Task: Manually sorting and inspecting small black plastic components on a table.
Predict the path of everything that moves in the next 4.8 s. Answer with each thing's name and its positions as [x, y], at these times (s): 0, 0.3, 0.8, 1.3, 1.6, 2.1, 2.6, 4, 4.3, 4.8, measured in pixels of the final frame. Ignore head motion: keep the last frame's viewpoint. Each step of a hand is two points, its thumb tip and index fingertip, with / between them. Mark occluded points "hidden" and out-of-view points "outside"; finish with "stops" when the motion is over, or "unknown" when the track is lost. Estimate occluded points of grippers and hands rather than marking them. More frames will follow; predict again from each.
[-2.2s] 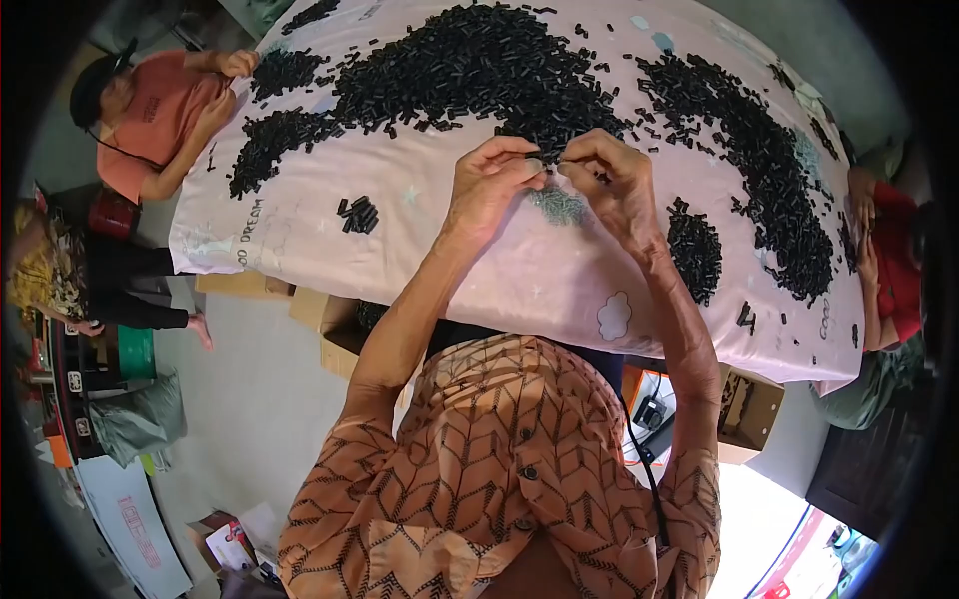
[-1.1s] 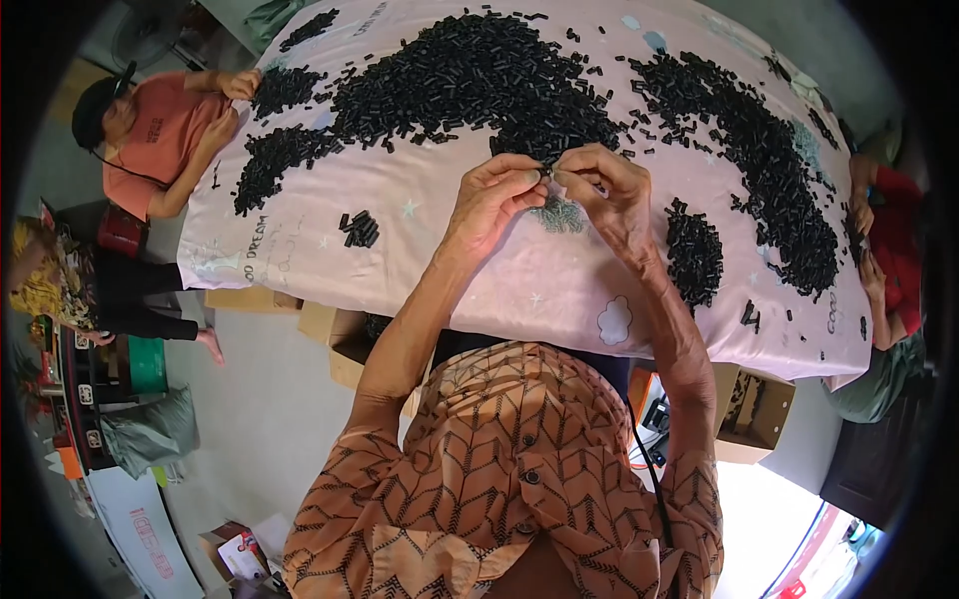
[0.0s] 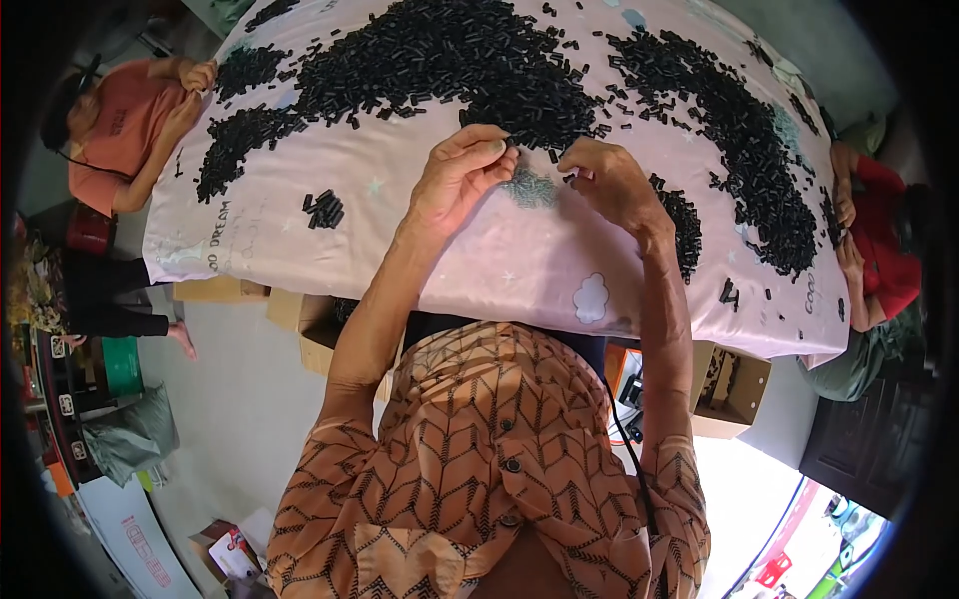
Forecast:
small black plastic piece: [509, 142] [510, 143] [509, 141] [504, 140] [499, 147] [511, 149] [511, 151] [511, 167] stops
small black plastic piece: [569, 180] [573, 177] [541, 144] [525, 141] [517, 144] [527, 149] [526, 152] hidden hidden hidden
left hand: [492, 148]/[500, 135] [496, 150]/[502, 136] [499, 149]/[506, 132] [500, 151]/[505, 132] [499, 157]/[502, 138] [506, 162]/[509, 141] stops
right hand: [582, 178]/[571, 168] [583, 177]/[572, 168] [560, 151]/[552, 139] [541, 150]/[540, 135] [535, 153]/[534, 141] [533, 159]/[532, 146] [534, 164]/[532, 150] [505, 190]/[506, 145] [508, 189]/[509, 148] [509, 190]/[512, 152]

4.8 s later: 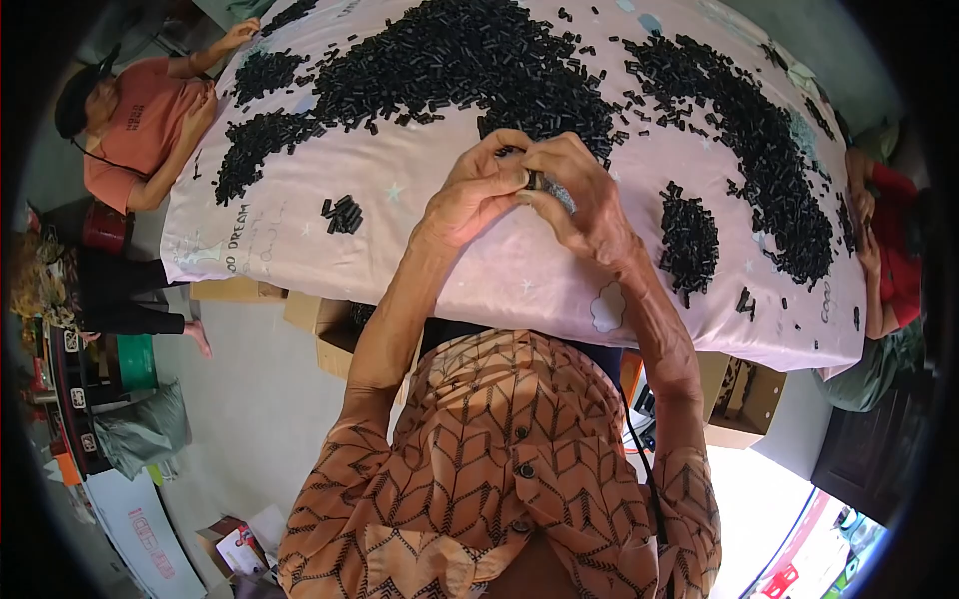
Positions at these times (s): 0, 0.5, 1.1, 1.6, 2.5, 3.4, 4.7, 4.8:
small black plastic piece: hidden [485, 153] [479, 160] [500, 156] [541, 149] [491, 126] [510, 143] [530, 141]
small black plastic piece: hidden hidden hidden hidden hidden hidden [534, 141] [556, 140]
left hand: [523, 174]/[529, 143] [376, 193]/[383, 183] [465, 166]/[469, 163] [497, 152]/[500, 147] [531, 161]/[535, 144] [478, 131]/[487, 119] [508, 153]/[510, 130] [514, 151]/[516, 130]
right hand: [528, 197]/[531, 159] [587, 150]/[584, 151] [550, 162]/[547, 163] [554, 154]/[554, 156] [560, 152]/[555, 144] [570, 153]/[562, 150] [550, 148]/[546, 136] [560, 149]/[557, 138]

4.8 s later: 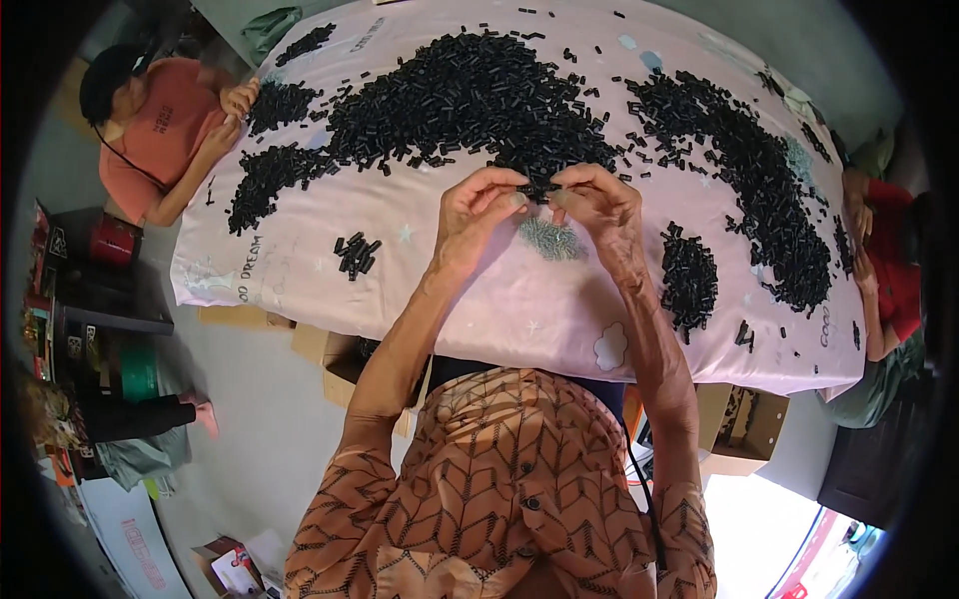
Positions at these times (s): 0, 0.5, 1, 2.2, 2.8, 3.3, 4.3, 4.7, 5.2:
small black plastic piece: [526, 189] [514, 195] [511, 200] [516, 204] [520, 216] [523, 226] [520, 221] [365, 212] hidden
small black plastic piece: [550, 189] [528, 196] [524, 201] hidden hidden hidden hidden hidden hidden
left hand: [511, 200]/[513, 180] [508, 205]/[513, 186] [510, 208]/[514, 188] [506, 204]/[514, 186] [512, 224]/[521, 196] [514, 223]/[518, 199] [511, 213]/[523, 195] [368, 220]/[368, 207] [333, 250]/[334, 243]
right hand: [553, 198]/[550, 187] [542, 203]/[538, 194] [538, 208]/[535, 201] [522, 225]/[525, 212] [512, 244]/[529, 201] [506, 252]/[521, 209] [507, 245]/[522, 209] [547, 189]/[561, 169] [558, 189]/[554, 176]

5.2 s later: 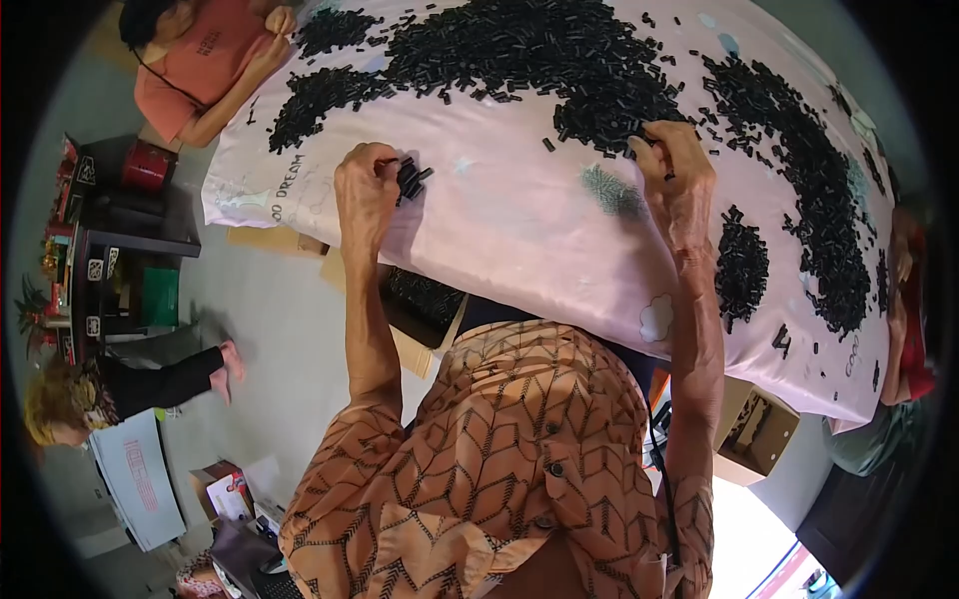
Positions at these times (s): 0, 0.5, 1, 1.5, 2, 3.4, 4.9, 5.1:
small black plastic piece: [548, 145] [548, 145] [598, 140] [614, 137] [588, 125] [592, 123] [610, 148] [608, 151]
left hand: [392, 165]/[394, 158] [540, 139]/[536, 132] [586, 142]/[600, 138] [595, 143]/[612, 134] [582, 128]/[596, 116] [586, 132]/[598, 119] [602, 156]/[614, 145] [607, 165]/[611, 151]
right hand: [646, 148]/[646, 133] [663, 150]/[661, 150] [632, 167]/[623, 166] [637, 174]/[633, 177] [620, 173]/[603, 161] [653, 169]/[645, 167] [632, 167]/[621, 164] [627, 170]/[615, 166]

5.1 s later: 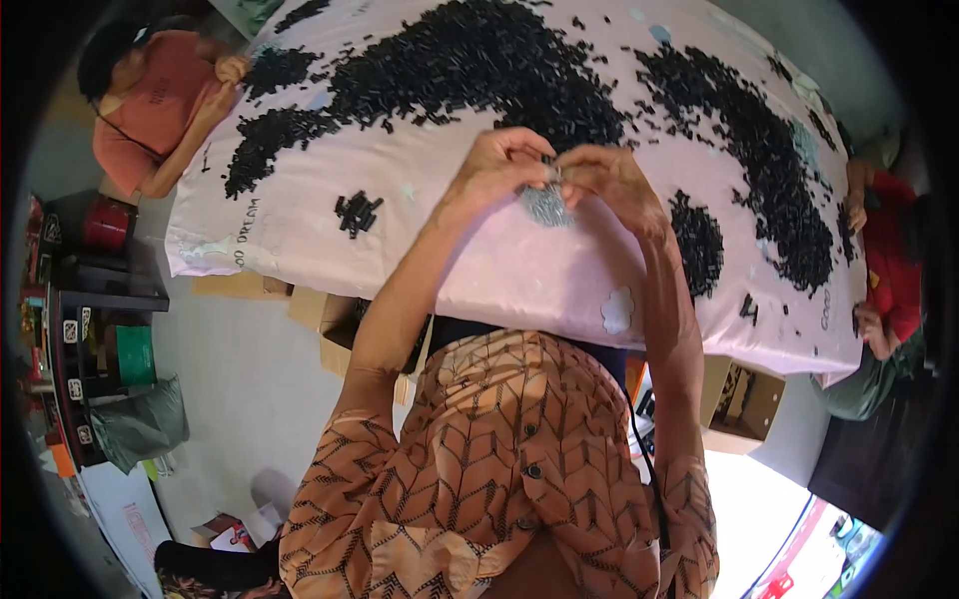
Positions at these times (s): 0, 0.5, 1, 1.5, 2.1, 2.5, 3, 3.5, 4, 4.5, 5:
small black plastic piece: [547, 159] hidden hidden hidden hidden hidden hidden [568, 154] [565, 150] stops
left hand: [547, 172]/[550, 158] [557, 169]/[571, 157] [565, 170]/[570, 165] [557, 166]/[561, 164] [545, 166]/[537, 154] [555, 166]/[551, 134] [559, 173]/[550, 130] [564, 171]/[564, 148] [557, 158]/[561, 144] [552, 150]/[560, 143] [551, 149]/[556, 144]
right hand: [568, 173]/[556, 171] [576, 165]/[569, 163] [585, 168]/[580, 169] [578, 167]/[569, 162] [586, 158]/[576, 148] [580, 155]/[576, 145] [566, 162]/[566, 149] [575, 157]/[575, 148] [578, 156]/[577, 143] [584, 156]/[578, 146] [588, 156]/[583, 144]

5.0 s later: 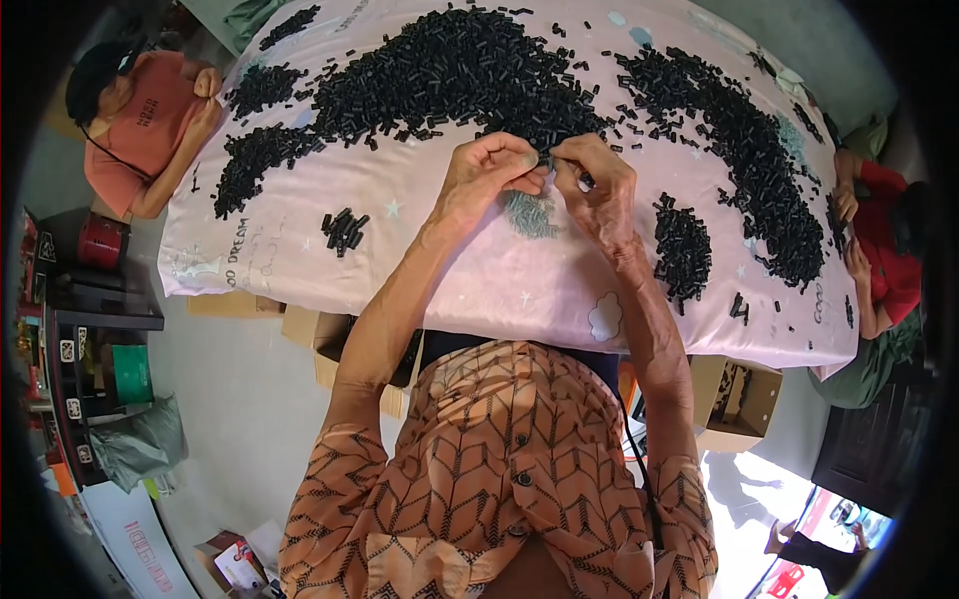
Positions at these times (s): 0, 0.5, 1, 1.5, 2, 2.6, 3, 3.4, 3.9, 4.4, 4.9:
small black plastic piece: [541, 157] [538, 158] [525, 144] [502, 127] [506, 127] [520, 137] [531, 150] [545, 153] [537, 156] [541, 160] [535, 164]
small black plastic piece: hidden hidden hidden hidden [533, 170] [547, 160] [554, 153] [558, 156] [551, 160] hidden hidden
left hand: [529, 159]/[534, 154] [529, 157]/[533, 154] [510, 143]/[521, 136] [488, 133]/[497, 118] [491, 134]/[502, 119] [503, 141]/[515, 130] [519, 151]/[530, 140] [530, 158]/[539, 147] [532, 170]/[539, 149] [535, 169]/[542, 152] [529, 173]/[537, 160]
right hand: [566, 164]/[560, 153] [560, 167]/[552, 153] [587, 156]/[577, 129] [581, 171]/[572, 169] [543, 171]/[544, 172] [563, 167]/[553, 155] [563, 160]/[561, 148] [561, 167]/[560, 154] [560, 170]/[557, 157] [566, 174]/[560, 159] [558, 178]/[557, 168]

